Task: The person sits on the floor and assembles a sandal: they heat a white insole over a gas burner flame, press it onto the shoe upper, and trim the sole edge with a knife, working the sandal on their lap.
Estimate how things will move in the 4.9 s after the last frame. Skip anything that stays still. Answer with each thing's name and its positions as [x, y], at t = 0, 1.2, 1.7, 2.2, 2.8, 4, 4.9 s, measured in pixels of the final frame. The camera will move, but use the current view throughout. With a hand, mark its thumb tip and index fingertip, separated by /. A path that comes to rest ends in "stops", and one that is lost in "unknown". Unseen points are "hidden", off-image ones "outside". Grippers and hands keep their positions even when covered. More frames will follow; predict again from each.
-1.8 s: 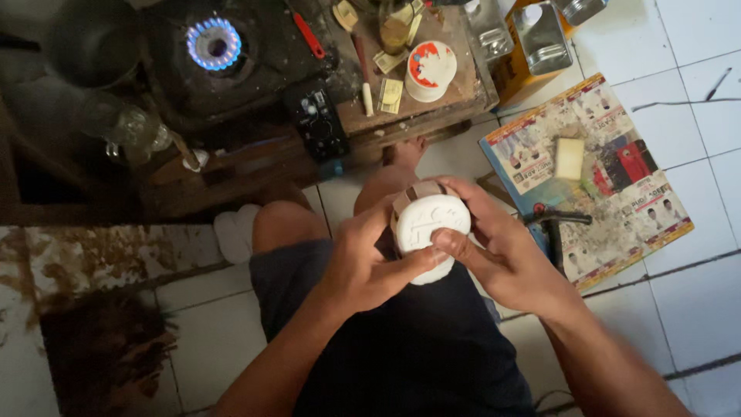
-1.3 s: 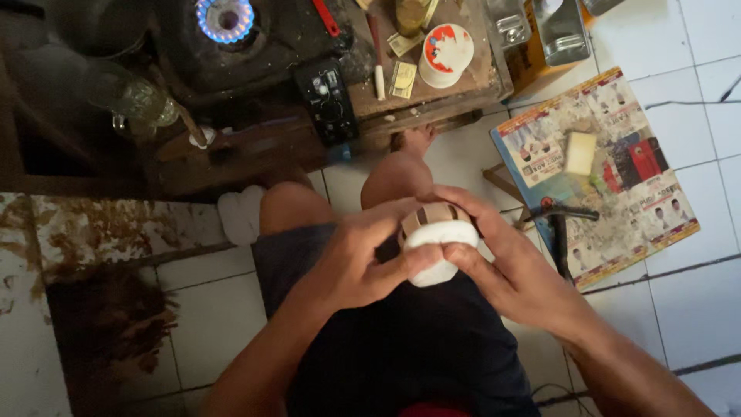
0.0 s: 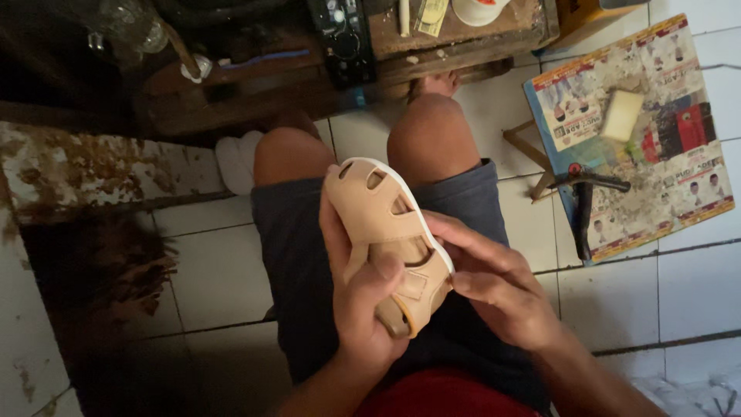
tan sandal with white sole: [386, 243] [422, 269] [432, 255] [450, 242] [670, 191] [588, 102] [507, 267]
left hand: [384, 263]/[347, 173] [447, 288]/[402, 215] [451, 270]/[396, 230] [473, 279]/[394, 187] [469, 253]/[472, 220] [501, 155]/[502, 130] [480, 283]/[515, 198]
right hand: [463, 285]/[422, 223] [447, 339]/[436, 236] [458, 329]/[439, 247] [493, 319]/[466, 238] [704, 193]/[684, 191] [593, 159]/[555, 137] [551, 241]/[509, 167]

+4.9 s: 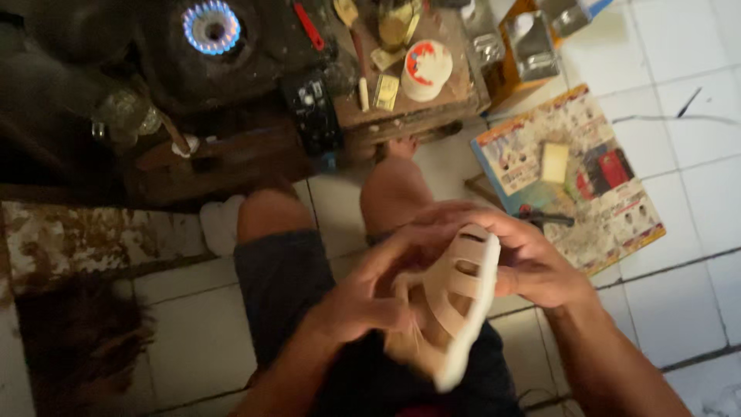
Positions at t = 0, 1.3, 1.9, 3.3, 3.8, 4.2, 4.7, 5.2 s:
tan sandal with white sole: [449, 303] [309, 270] outside outside hidden hidden hidden hidden
tan sandal upper on a last: hidden hidden outside [324, 178] [389, 83] [384, 76] [362, 90] [365, 99]
white rubber sole: hidden hidden hidden hidden hidden [217, 215] [176, 184] outside
left hand: [425, 320]/[452, 245] [293, 297]/[265, 228] outside outside [247, 213]/[238, 200] [236, 223]/[223, 207] [177, 199]/[170, 184] outside
right hand: [476, 277]/[441, 220] [381, 263]/[339, 236] outside/[101, 409] [345, 136]/[322, 137] [422, 53]/[383, 64] [427, 48]/[378, 57] [404, 59]/[356, 72] [396, 67]/[354, 81]

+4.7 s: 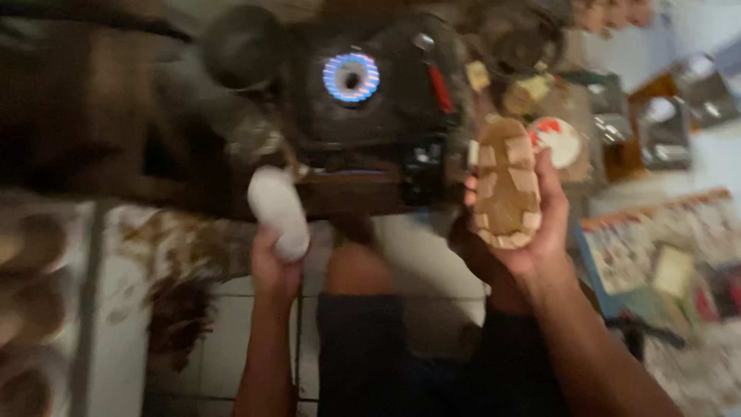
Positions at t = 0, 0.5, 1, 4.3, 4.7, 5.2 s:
tan sandal upper on a last: [505, 182] [505, 191] [492, 188] hidden [362, 107] [473, 341]
white rubber sole: [278, 212] [331, 49] [311, 84] hidden [293, 264] [383, 306]
left hand: [277, 229]/[272, 209] [346, 57]/[304, 14] [318, 87]/[308, 71] [70, 284]/[89, 185] [249, 262]/[286, 221] [328, 287]/[395, 261]
right hand: [550, 150]/[490, 151] [537, 154]/[483, 156] [530, 151]/[476, 153] [328, 113]/[339, 100] [373, 80]/[372, 65] [511, 307]/[449, 282]

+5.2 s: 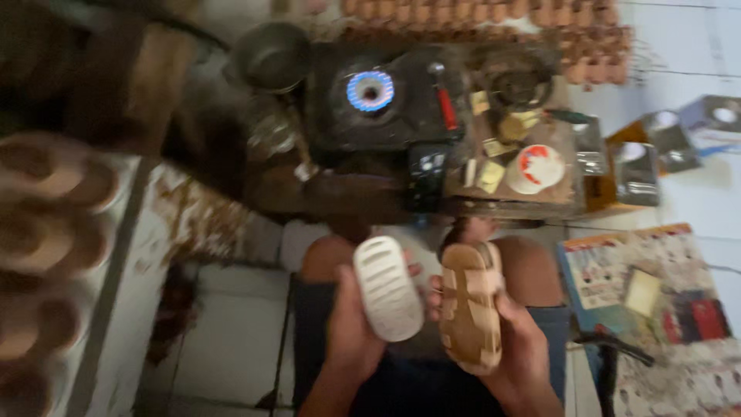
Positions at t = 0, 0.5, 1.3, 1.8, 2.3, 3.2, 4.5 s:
tan sandal upper on a last: [470, 306] [440, 327] [439, 358] [432, 393] [430, 388] [423, 392] [432, 388]
white rubber sole: [387, 288] [410, 283] [414, 310] [408, 341] [403, 338] [398, 343] [402, 348]
left hand: [339, 265]/[400, 250] [385, 303]/[400, 262] [385, 330]/[413, 295] [372, 364]/[404, 327] [375, 363]/[403, 323] [367, 371]/[398, 329] [372, 374]/[404, 337]
right hand: [501, 290]/[448, 270] [423, 356]/[464, 299] [415, 378]/[464, 330] [407, 415]/[460, 371] [402, 412]/[450, 360] [397, 415]/[445, 361] [406, 409]/[455, 355]

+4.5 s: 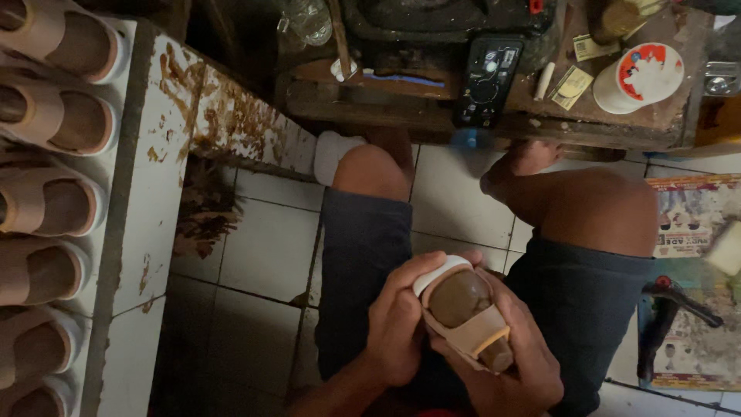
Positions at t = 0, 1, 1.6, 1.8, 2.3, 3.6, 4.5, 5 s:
tan sandal upper on a last: [467, 316] [525, 374] [483, 412] [476, 404] [468, 402] [466, 325] [526, 191] [502, 284]
white rubber sole: [438, 270] [503, 318] [475, 353] [474, 343] [465, 346] [499, 301] [520, 214] [534, 274]
left hand: [400, 292]/[440, 258] [453, 370]/[484, 309] [444, 355]/[484, 356] [440, 349]/[469, 347] [428, 353]/[458, 349] [471, 316]/[475, 242] [544, 229]/[541, 173] [545, 368]/[475, 227]
right hand: [434, 331]/[500, 286] [525, 405]/[499, 404] outside/[508, 366] [486, 406]/[507, 353] [475, 399]/[497, 354] [465, 391]/[461, 333] [548, 239]/[566, 209] [510, 344]/[503, 291]

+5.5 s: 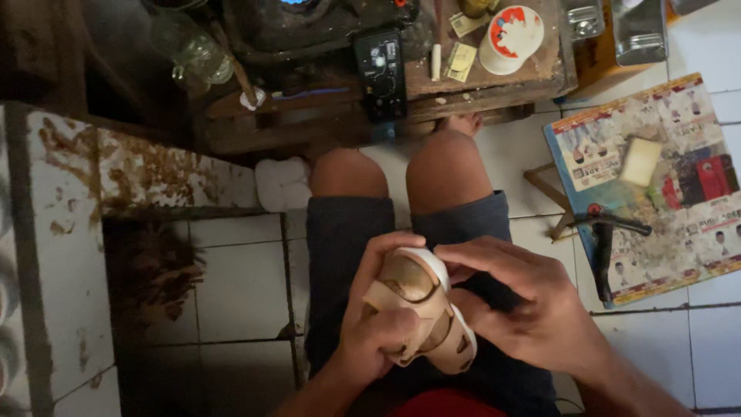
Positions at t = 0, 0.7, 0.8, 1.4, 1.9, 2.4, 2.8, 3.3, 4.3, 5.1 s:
tan sandal upper on a last: [419, 313] [451, 321] [471, 327] [417, 267] [415, 262] [413, 256] [414, 255] [413, 257] [436, 285] [421, 286]
white rubber sole: [442, 280] [454, 279] [469, 276] [444, 257] [443, 255] [442, 249] [442, 246] [438, 243] [441, 262] [454, 272]
black metal cobbler's pincer tool: [602, 235] [602, 235] [602, 235] [562, 234] [531, 231] [544, 275] [551, 302] [534, 303] [542, 230] [546, 268]
left hand: [405, 316]/[415, 244] [487, 348]/[463, 288] [527, 342]/[462, 285] [401, 248]/[416, 210] [404, 249]/[426, 215] [393, 236]/[420, 205] [393, 239]/[417, 209] [370, 221]/[397, 200] [460, 309]/[447, 273] [418, 260]/[438, 261]
right hand: [463, 302]/[450, 252] [505, 283]/[507, 242] [539, 220]/[560, 191] [558, 232]/[514, 228] [478, 245]/[459, 231] [490, 285]/[470, 269] [496, 303]/[480, 283] [517, 309]/[487, 286] [497, 267]/[474, 259] [493, 292]/[471, 272]

